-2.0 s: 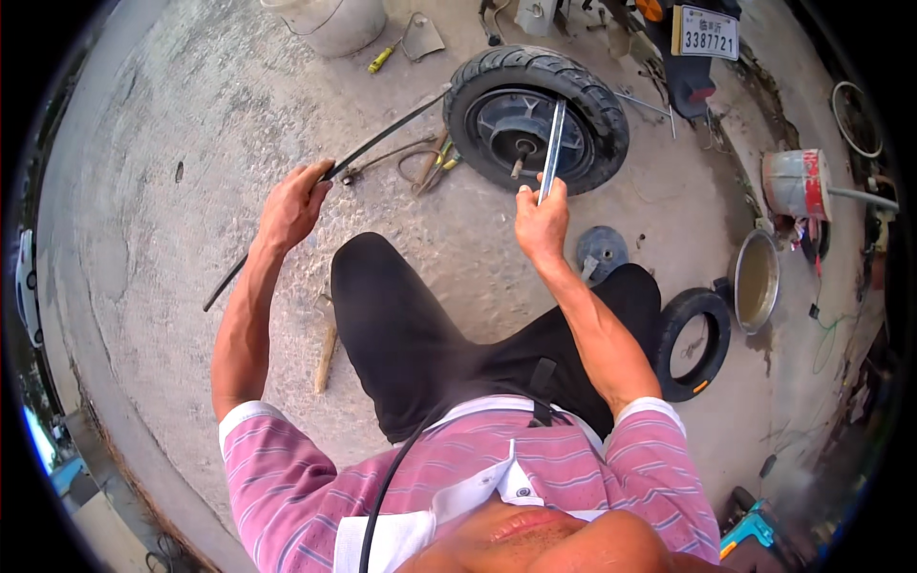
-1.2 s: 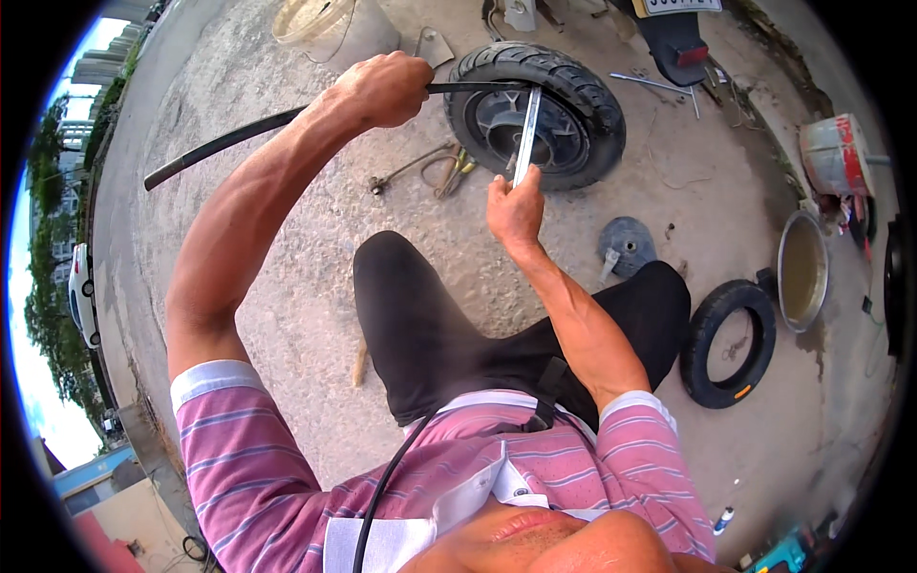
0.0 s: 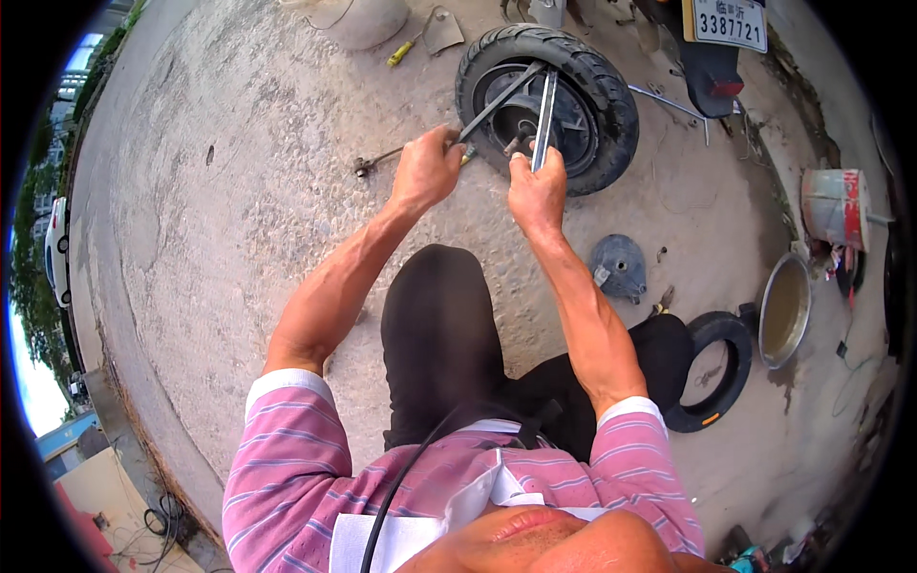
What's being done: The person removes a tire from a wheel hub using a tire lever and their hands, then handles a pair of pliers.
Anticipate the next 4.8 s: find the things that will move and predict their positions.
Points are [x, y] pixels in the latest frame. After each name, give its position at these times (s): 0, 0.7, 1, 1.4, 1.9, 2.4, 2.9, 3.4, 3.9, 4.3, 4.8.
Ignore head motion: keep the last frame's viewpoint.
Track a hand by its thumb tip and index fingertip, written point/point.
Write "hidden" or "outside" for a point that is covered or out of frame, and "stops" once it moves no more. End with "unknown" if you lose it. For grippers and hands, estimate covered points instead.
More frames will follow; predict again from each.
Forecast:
shiny chrome tire lever: [545, 122] [557, 140] [548, 132] [570, 125] [567, 134] [572, 124] [560, 139] [542, 156] [536, 160] [559, 163] [527, 163]
long dark pry bar: [466, 132] [482, 158] [476, 153] [499, 145] [510, 148] [493, 162] [479, 170] [487, 167] [496, 176] stops
left hand: [461, 149]/[453, 140] [488, 171]/[471, 164] [482, 168]/[463, 169] [501, 162]/[486, 165] [514, 175]/[496, 173] [469, 208]/[462, 197] [463, 229]/[453, 226] [469, 238]/[455, 229] [583, 49]/[561, 47] [579, 41]/[550, 51] [578, 38]/[548, 49]
right hand: [517, 155]/[528, 160] [535, 182]/[550, 169] [534, 176]/[546, 163] [557, 171]/[567, 159] [547, 180]/[562, 165] [549, 159]/[568, 152] [538, 189]/[557, 173] [523, 213]/[542, 193] [516, 212]/[538, 193] [544, 217]/[558, 199] [505, 175]/[492, 183]

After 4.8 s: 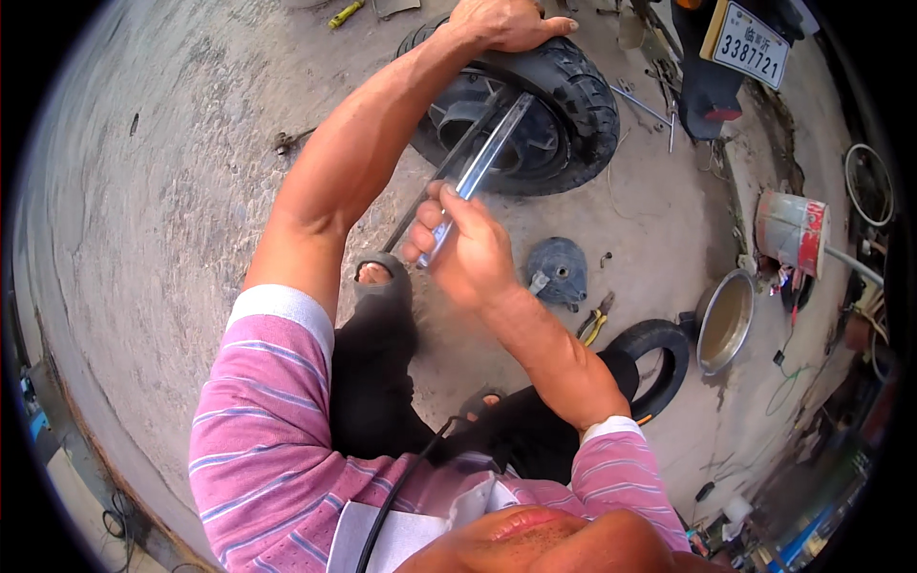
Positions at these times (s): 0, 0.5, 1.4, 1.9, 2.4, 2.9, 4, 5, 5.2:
shiny chrome tire lever: [479, 169] [536, 150] [544, 144] [536, 138] [552, 137] [539, 141] [483, 140] [535, 137] [551, 132]
scooter wheel with black tire: [512, 109] [505, 107] [503, 105] [501, 102] [504, 101] [499, 100] [501, 98] [497, 103] [492, 102]
left hand: [570, 23]/[526, 29] [563, 18]/[510, 23] [550, 10]/[502, 18] [542, 5]/[498, 16] [550, 8]/[500, 20] [538, 6]/[492, 17] [545, 6]/[498, 15] [537, 6]/[501, 22] [533, 3]/[494, 19]
right hand: [449, 182]/[431, 190] [528, 198]/[524, 220] [543, 197]/[547, 224] [540, 189]/[545, 217] [553, 187]/[557, 205] [558, 181]/[559, 214] [456, 168]/[442, 193] [548, 195]/[548, 225] [583, 183]/[594, 215]

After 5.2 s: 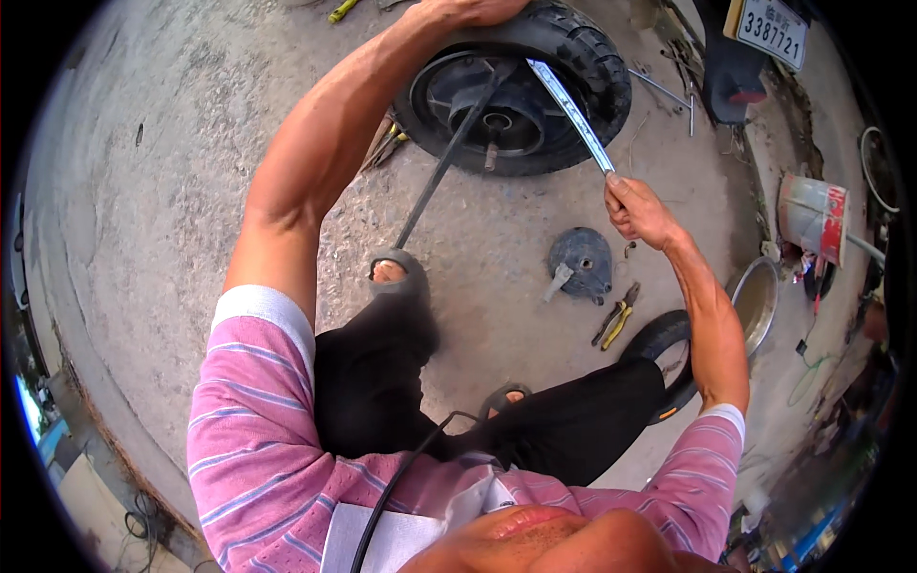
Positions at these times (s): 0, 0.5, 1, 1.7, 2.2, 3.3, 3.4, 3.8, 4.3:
shiny chrome tire lever: [576, 119] [480, 179] [564, 172] [616, 163] [662, 124] [646, 100] [649, 104] [615, 117] [588, 135]
scooter wheel with black tire: [512, 89] [514, 87] [510, 84] [509, 82] [509, 81] [500, 73] [510, 73] [503, 72] [510, 77]
right hand: [612, 173]/[624, 207] [475, 251]/[473, 287] [589, 245]/[575, 280] [670, 238]/[664, 229] [721, 166]/[714, 146] [709, 127]/[690, 120] [712, 138]/[695, 128] [660, 161]/[647, 160] [593, 182]/[584, 209]

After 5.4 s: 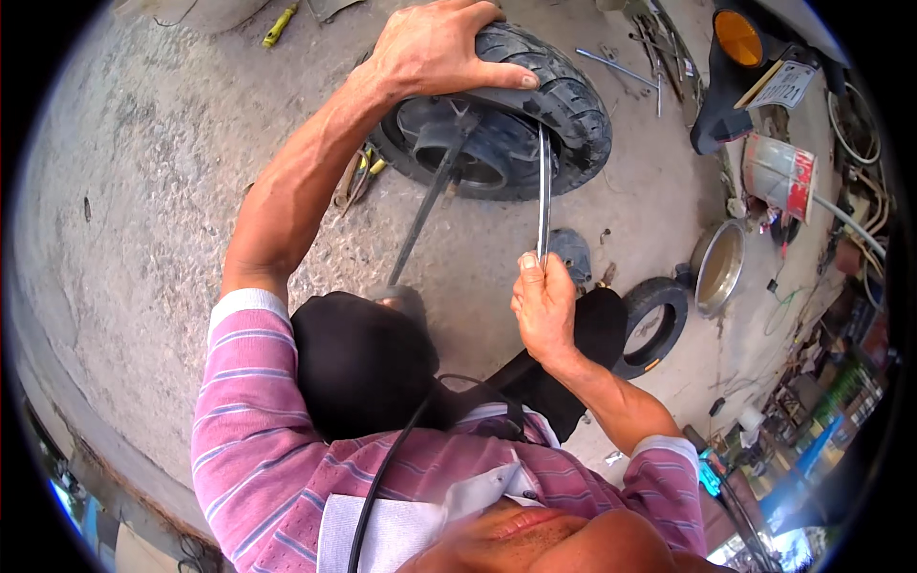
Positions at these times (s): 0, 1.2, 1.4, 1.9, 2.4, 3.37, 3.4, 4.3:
shiny chrome tire lever: [545, 198] [583, 186] [585, 178] [610, 163] [579, 206] [575, 172] [579, 173] [592, 180]
scooter wheel with black tire: [487, 115] [466, 138] [461, 135] [470, 132] [467, 131] [469, 135] [470, 136] [476, 134]
left hand: [522, 79]/[484, 22] [473, 49]/outside [497, 24]/outside [515, 12]/[464, 10] [507, 11]/[457, 13] [483, 13]/[449, 14] [486, 13]/[453, 12] [488, 17]/[449, 24]
right hand: [527, 255]/[524, 276] [602, 252]/[606, 258] [620, 249]/[618, 227] [659, 204]/[650, 210] [590, 240]/[578, 260] [590, 203]/[598, 207] [603, 209]/[612, 214] [622, 217]/[611, 224]

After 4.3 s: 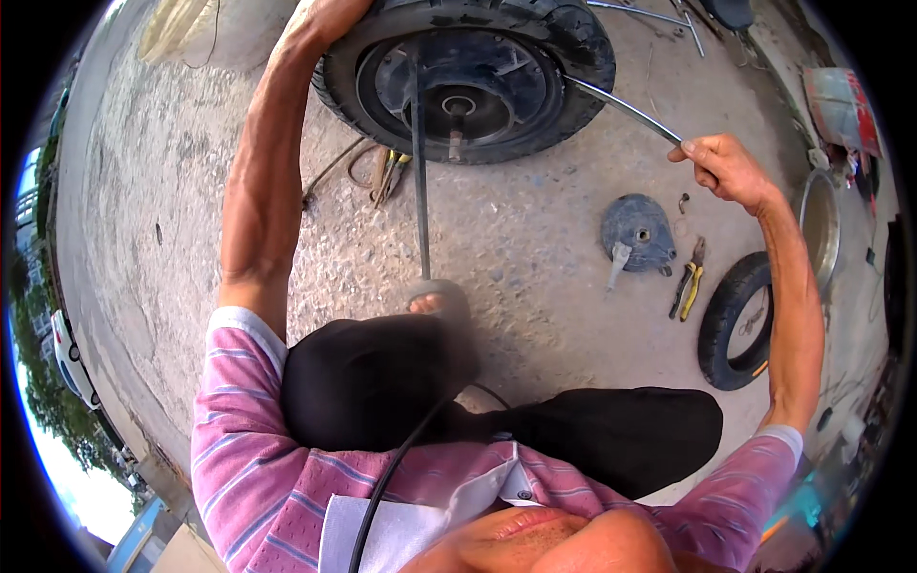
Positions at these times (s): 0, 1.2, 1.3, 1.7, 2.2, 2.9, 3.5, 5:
shiny chrome tire lever: [633, 112] [599, 113] [612, 108] [597, 102] [598, 96] [607, 100] [576, 121] [564, 23]
scooter wheel with black tire: [463, 73] [444, 75] [441, 74] [435, 76] [447, 71] [439, 75] [452, 71] [403, 71]
left hand: outside outside outside outside outside outside outside outside/[315, 16]
right hand: [681, 147]/[676, 166] [638, 150]/[628, 174] [660, 124]/[648, 159] [631, 114]/[627, 153] [617, 103]/[614, 140] [633, 111]/[638, 143] [589, 174]/[595, 199] [612, 16]/[629, 51]

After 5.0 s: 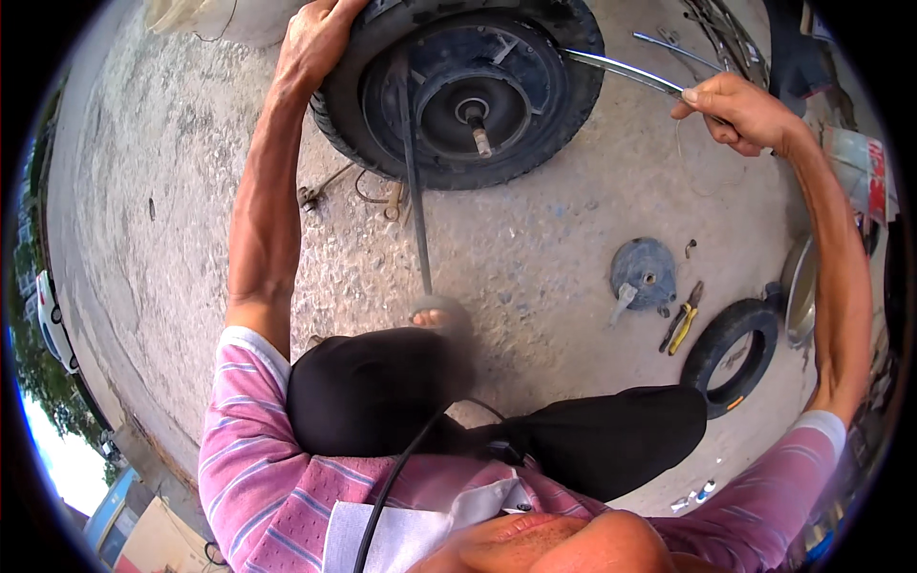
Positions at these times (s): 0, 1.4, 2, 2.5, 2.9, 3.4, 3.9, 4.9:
shiny chrome tire lever: [635, 74] [594, 70] [600, 67] [616, 53] [627, 94] [603, 115] [626, 90] [546, 84]
scooter wheel with black tire: [457, 87] [456, 71] [455, 72] [451, 74] [466, 74] [482, 76] [466, 75] [451, 76]
left hand: outside/[367, 3] outside outside outside/[369, 1] outside outside outside outside/[367, 9]
right hand: [687, 85]/[689, 118] [616, 80]/[625, 112] [620, 74]/[632, 106] [629, 53]/[649, 84] [648, 101]/[644, 119] [610, 144]/[603, 163] [626, 81]/[634, 121] [527, 129]/[537, 134]

